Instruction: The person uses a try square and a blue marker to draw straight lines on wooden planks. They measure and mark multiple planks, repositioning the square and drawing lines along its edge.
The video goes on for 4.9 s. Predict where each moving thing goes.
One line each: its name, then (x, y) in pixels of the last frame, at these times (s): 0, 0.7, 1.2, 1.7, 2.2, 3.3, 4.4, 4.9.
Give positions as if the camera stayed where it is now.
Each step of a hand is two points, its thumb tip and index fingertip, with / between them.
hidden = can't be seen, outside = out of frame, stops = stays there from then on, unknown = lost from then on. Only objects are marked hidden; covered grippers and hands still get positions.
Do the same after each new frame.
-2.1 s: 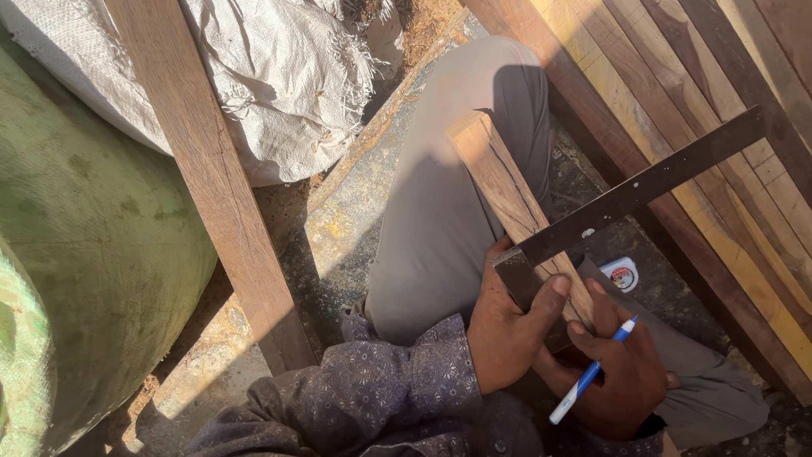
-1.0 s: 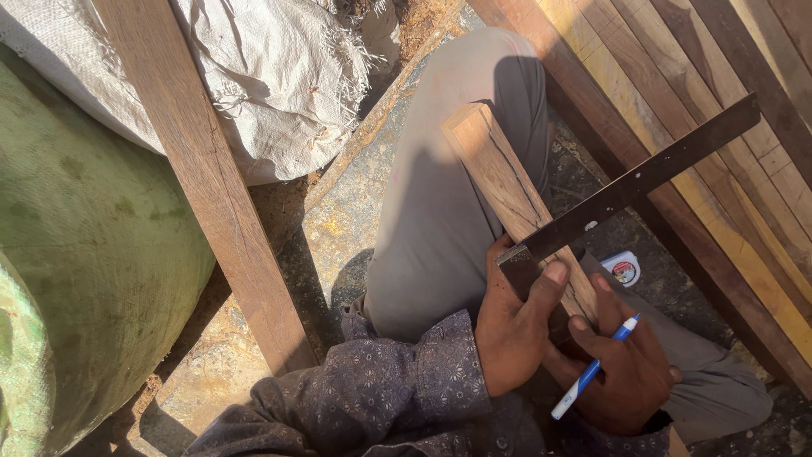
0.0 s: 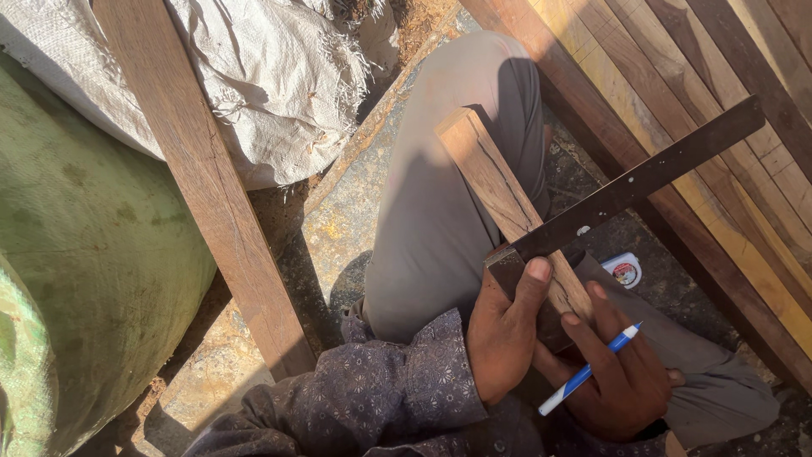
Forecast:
metal try square: (605, 203) (601, 202) (618, 196) (622, 183) (622, 180) (594, 187) (643, 134) (641, 136)
blue and white marker pen: (589, 369) (719, 349) (638, 237) (589, 214) (584, 210) (713, 254) (624, 224) (614, 244)
wooden plank with dark crack lines: (548, 264) (559, 289) (565, 305) (561, 303) (560, 304) (560, 286) (552, 299) (547, 292)
left hand: (539, 259)/(555, 246) (537, 255)/(547, 247) (537, 262)/(550, 246) (533, 259)/(544, 240) (533, 257)/(543, 237) (521, 245)/(529, 235) (514, 236)/(529, 218) (515, 234)/(523, 208)
right hand: (530, 337)/(572, 332) (665, 320)/(666, 262) (541, 249)/(554, 228) (507, 245)/(524, 227) (504, 243)/(523, 226) (586, 222)/(611, 209) (495, 210)/(523, 191) (512, 205)/(531, 185)

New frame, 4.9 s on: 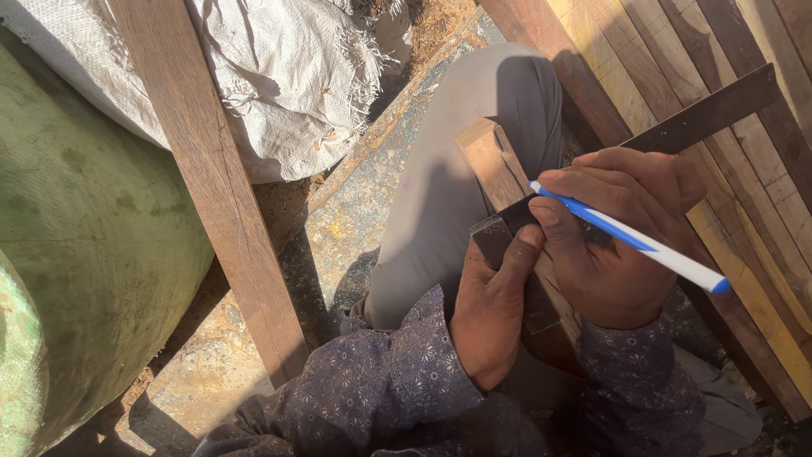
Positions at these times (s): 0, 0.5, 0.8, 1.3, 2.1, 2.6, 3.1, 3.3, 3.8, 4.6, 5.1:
metal try square: (653, 140) (651, 133) (663, 135) (673, 133) (669, 134) (664, 140) (670, 136) (691, 129) (609, 183) (400, 174) (593, 431)
blue and white marker pen: (631, 237) (571, 223) (579, 224) (584, 224) (577, 212) (595, 189) (612, 177) (647, 170) outside outside outside
wooden plank with dark crack lines: (554, 289) (552, 284) (553, 282) (555, 290) (554, 293) (557, 304) (558, 303) (562, 292) (589, 315) (563, 367) (637, 406)
left hand: (526, 230)/(532, 208) (516, 222)/(535, 208) (523, 224)/(535, 209) (526, 227)/(536, 213) (524, 228)/(535, 212) (522, 229)/(534, 213) (525, 225)/(541, 212) (530, 227)/(543, 214) (538, 235)/(535, 216) (307, 285)/(366, 287) (552, 401)/(557, 401)
right hand: (530, 196)/(550, 178) (529, 179)/(537, 168) (535, 179)/(539, 169) (543, 174)/(537, 166) (541, 181)/(546, 156) (498, 217)/(511, 196) (505, 204)/(522, 192) (538, 187)/(556, 178) (799, 386)/outside outside (647, 439)/(685, 440)

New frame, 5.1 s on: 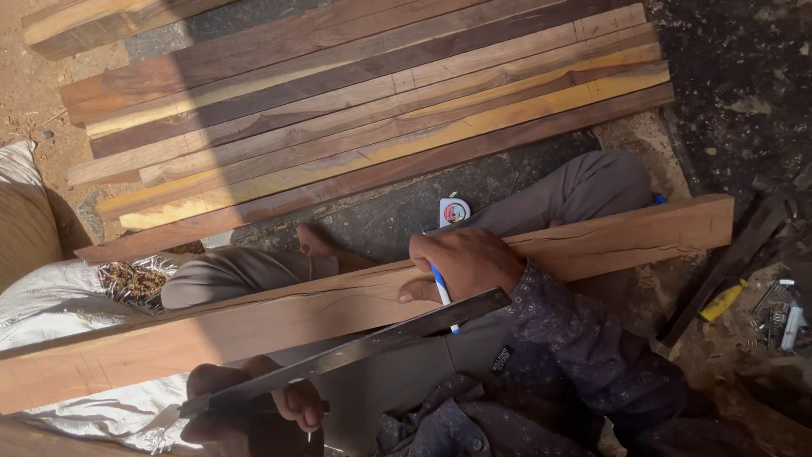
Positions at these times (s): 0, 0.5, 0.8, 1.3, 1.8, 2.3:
metal try square: (330, 362) (578, 333) (718, 337) (704, 279) (607, 248) (576, 251)
blue and white marker pen: (443, 292) (719, 378) (747, 377) (682, 381) (610, 346) (585, 349)
wooden plank with dark crack lines: (362, 302) (544, 265) (544, 265) (524, 270) (528, 246) (489, 238)
left hand: (205, 420)/(247, 396) (532, 316)/(507, 317) (722, 347)/(701, 316) (650, 261)/(671, 230) (593, 277)/(612, 207) (561, 274)/(573, 196)
right hand: (404, 304)/(432, 270) (657, 351)/(669, 325) (691, 334)/(724, 344) (645, 317)/(645, 326) (598, 316)/(612, 324) (574, 322)/(583, 321)

